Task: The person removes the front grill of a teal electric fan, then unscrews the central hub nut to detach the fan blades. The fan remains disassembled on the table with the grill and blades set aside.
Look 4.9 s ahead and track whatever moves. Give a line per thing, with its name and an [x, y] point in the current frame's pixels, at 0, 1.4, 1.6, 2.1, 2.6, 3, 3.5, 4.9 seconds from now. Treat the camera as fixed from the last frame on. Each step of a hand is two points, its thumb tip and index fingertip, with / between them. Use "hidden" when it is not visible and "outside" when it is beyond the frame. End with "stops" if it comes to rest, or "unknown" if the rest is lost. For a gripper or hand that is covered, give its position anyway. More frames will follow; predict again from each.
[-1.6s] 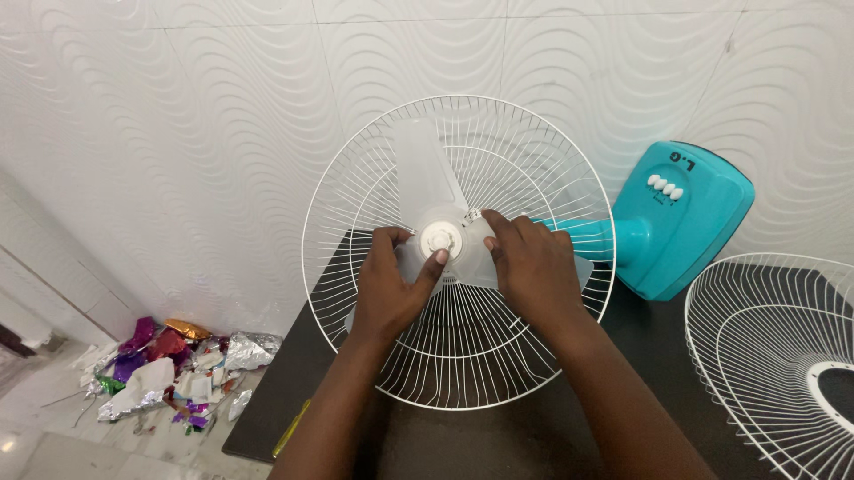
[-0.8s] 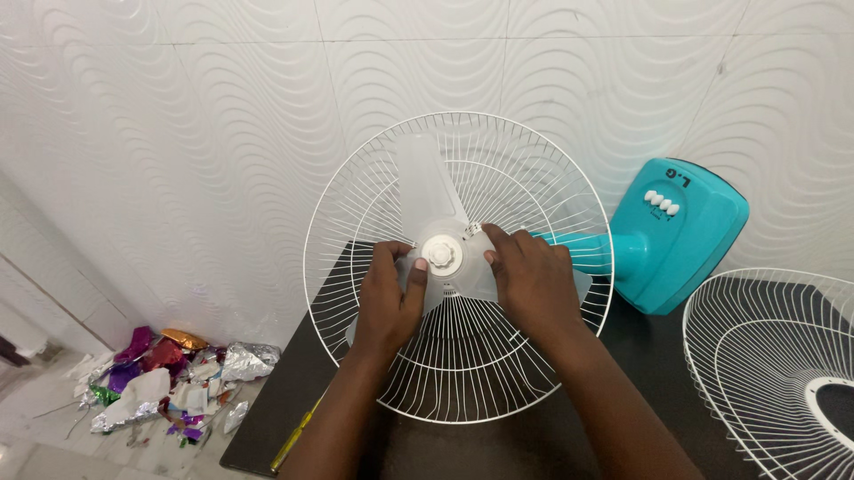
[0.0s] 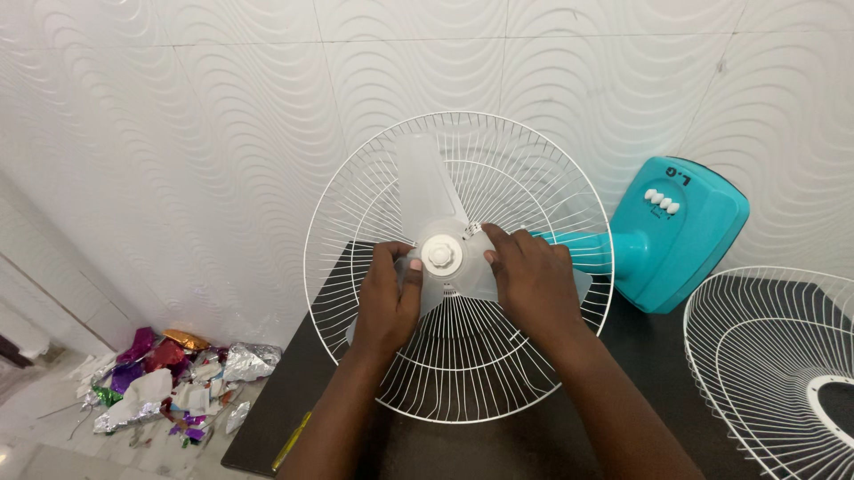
white round hub nut: [442, 255] [443, 251] [441, 248] [427, 254] [440, 266] [447, 268] [458, 267] [538, 282]
left hand: [419, 258]/[407, 249] [453, 267]/[428, 245] [449, 263]/[427, 243] [433, 270]/[414, 250] [442, 284]/[428, 256] [452, 292]/[430, 264] [437, 269]/[438, 265] [519, 284]/[521, 287]
right hand: [489, 256]/[488, 226] [490, 261]/[493, 230] [488, 262]/[493, 231] [482, 275]/[498, 241] [458, 291]/[466, 269] [466, 289]/[465, 275] [475, 292]/[475, 275] [548, 297]/[564, 268]

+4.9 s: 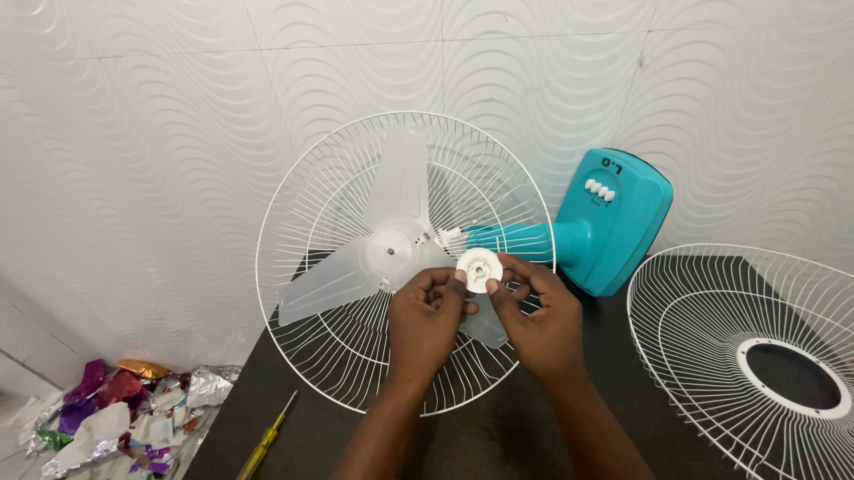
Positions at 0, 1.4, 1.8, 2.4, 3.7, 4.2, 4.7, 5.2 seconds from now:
white round hub nut: [479, 271] [699, 313] [751, 343] [787, 390] [798, 420] [785, 409] stops
left hand: [461, 275]/[465, 277] [692, 329]/[679, 316] [748, 362]/[738, 340] [761, 406]/[717, 393] [788, 415]/[767, 390] [702, 352]/[718, 333] [550, 296]/[558, 277] [384, 265]/[363, 234]
right hand: [489, 284]/[502, 255] [717, 323]/[728, 307] [778, 351]/[778, 344] [814, 404]/[820, 399] [819, 411]/[835, 429] [718, 317]/[723, 312] [571, 281]/[577, 267] [418, 287]/[432, 237]

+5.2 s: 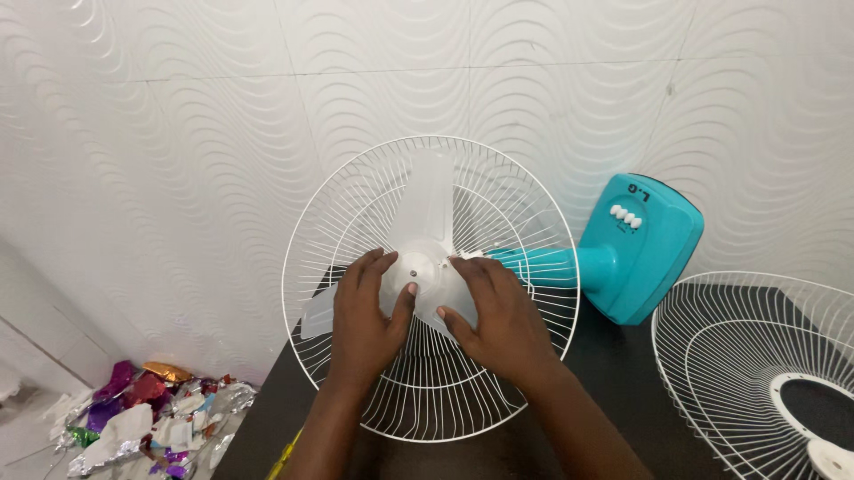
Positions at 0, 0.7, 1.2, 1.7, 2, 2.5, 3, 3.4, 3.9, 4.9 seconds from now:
left hand: [411, 286]/[392, 255] [402, 274]/[378, 265] [372, 266]/[376, 267] [375, 266]/[377, 269] [374, 266]/[376, 270] [377, 266]/[376, 266] [373, 263]/[372, 268] [386, 262]/[382, 264] [364, 274]/[345, 316] [411, 277]/[375, 273]
right hand: [443, 310]/[458, 262] [435, 290]/[454, 265] [448, 264]/[464, 281] [450, 266]/[466, 283] [448, 265]/[466, 282] [450, 267]/[466, 283] [449, 266]/[463, 281] [449, 268]/[460, 272] [482, 256]/[494, 241] [449, 280]/[469, 288]

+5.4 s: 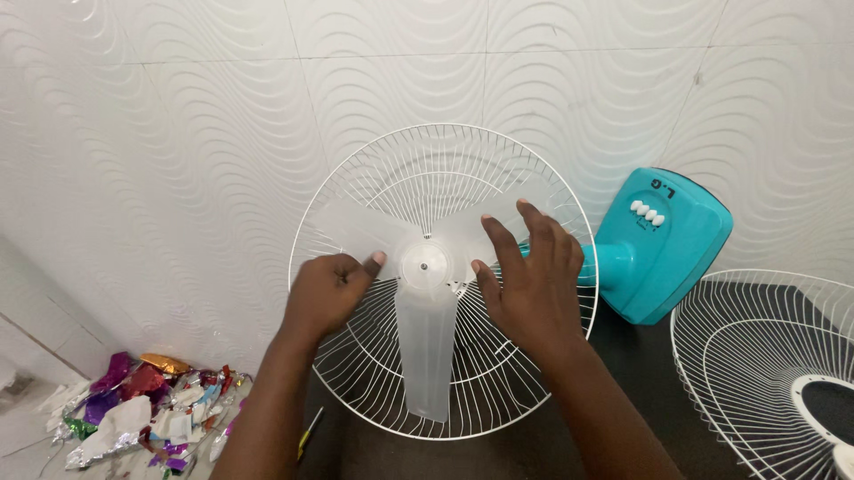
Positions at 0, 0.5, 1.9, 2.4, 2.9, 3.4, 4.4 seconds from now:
left hand: [380, 258]/[348, 303] [386, 245]/[371, 225] [328, 234]/[320, 268] [358, 242]/[345, 255] [374, 253]/[366, 252] [370, 247]/[357, 235] [391, 253]/[378, 228]
right hand: [479, 266]/[490, 221] [484, 261]/[506, 216] [448, 283]/[462, 244] [436, 301]/[457, 245] [453, 300]/[459, 244] [454, 318]/[452, 234] [458, 283]/[467, 262]

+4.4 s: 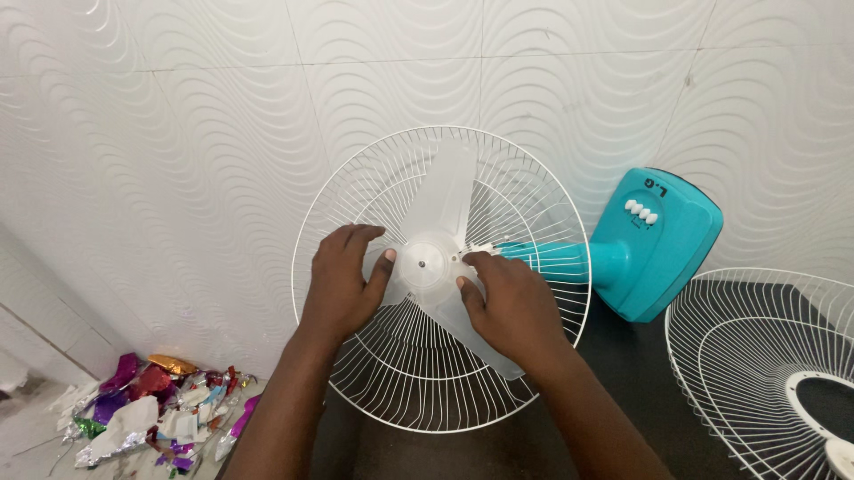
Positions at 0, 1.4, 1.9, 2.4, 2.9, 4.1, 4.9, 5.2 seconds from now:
translucent three-blade fan propeller: [424, 264] [481, 245] [654, 278] [822, 336] outside outside [849, 414] [849, 414]
left hand: [393, 253]/[380, 228] [467, 244]/[445, 212] [666, 337]/[623, 242] [817, 409]/[767, 301] outside/[799, 365] [845, 460]/[775, 385] [806, 380]/[790, 359] [720, 349]/[717, 332]
right hand: [460, 282]/[469, 261] [537, 248]/[546, 251] [743, 287]/[750, 302] outside outside outside outside [750, 343]/[758, 311]

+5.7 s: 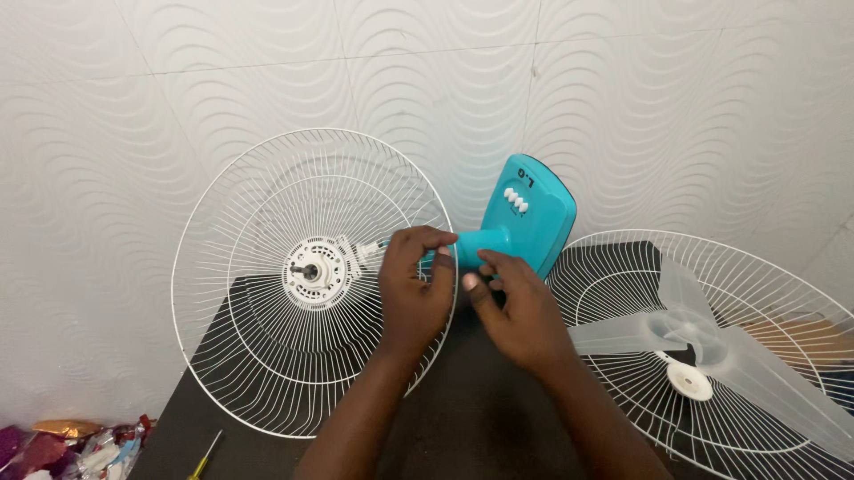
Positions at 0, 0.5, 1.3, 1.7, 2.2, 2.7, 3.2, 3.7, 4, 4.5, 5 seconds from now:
left hand: [444, 254]/[448, 242] [343, 267]/[334, 241] [324, 279]/[317, 264] [322, 287]/[301, 266] [322, 290]/[300, 275] [326, 292]/[298, 274] [325, 293]/[299, 276] [333, 304]/[316, 298] [308, 291]/[308, 246] [312, 299]/[314, 255] [313, 306]/[318, 260]
right hand: [468, 282]/[484, 254] [461, 296]/[468, 232] [450, 277]/[459, 223] [361, 291]/[364, 246] [334, 293]/[334, 255] [336, 294]/[334, 254] [336, 298]/[335, 256] [340, 281]/[328, 256] [340, 280]/[326, 254] [343, 288]/[331, 260] [345, 290]/[337, 247]

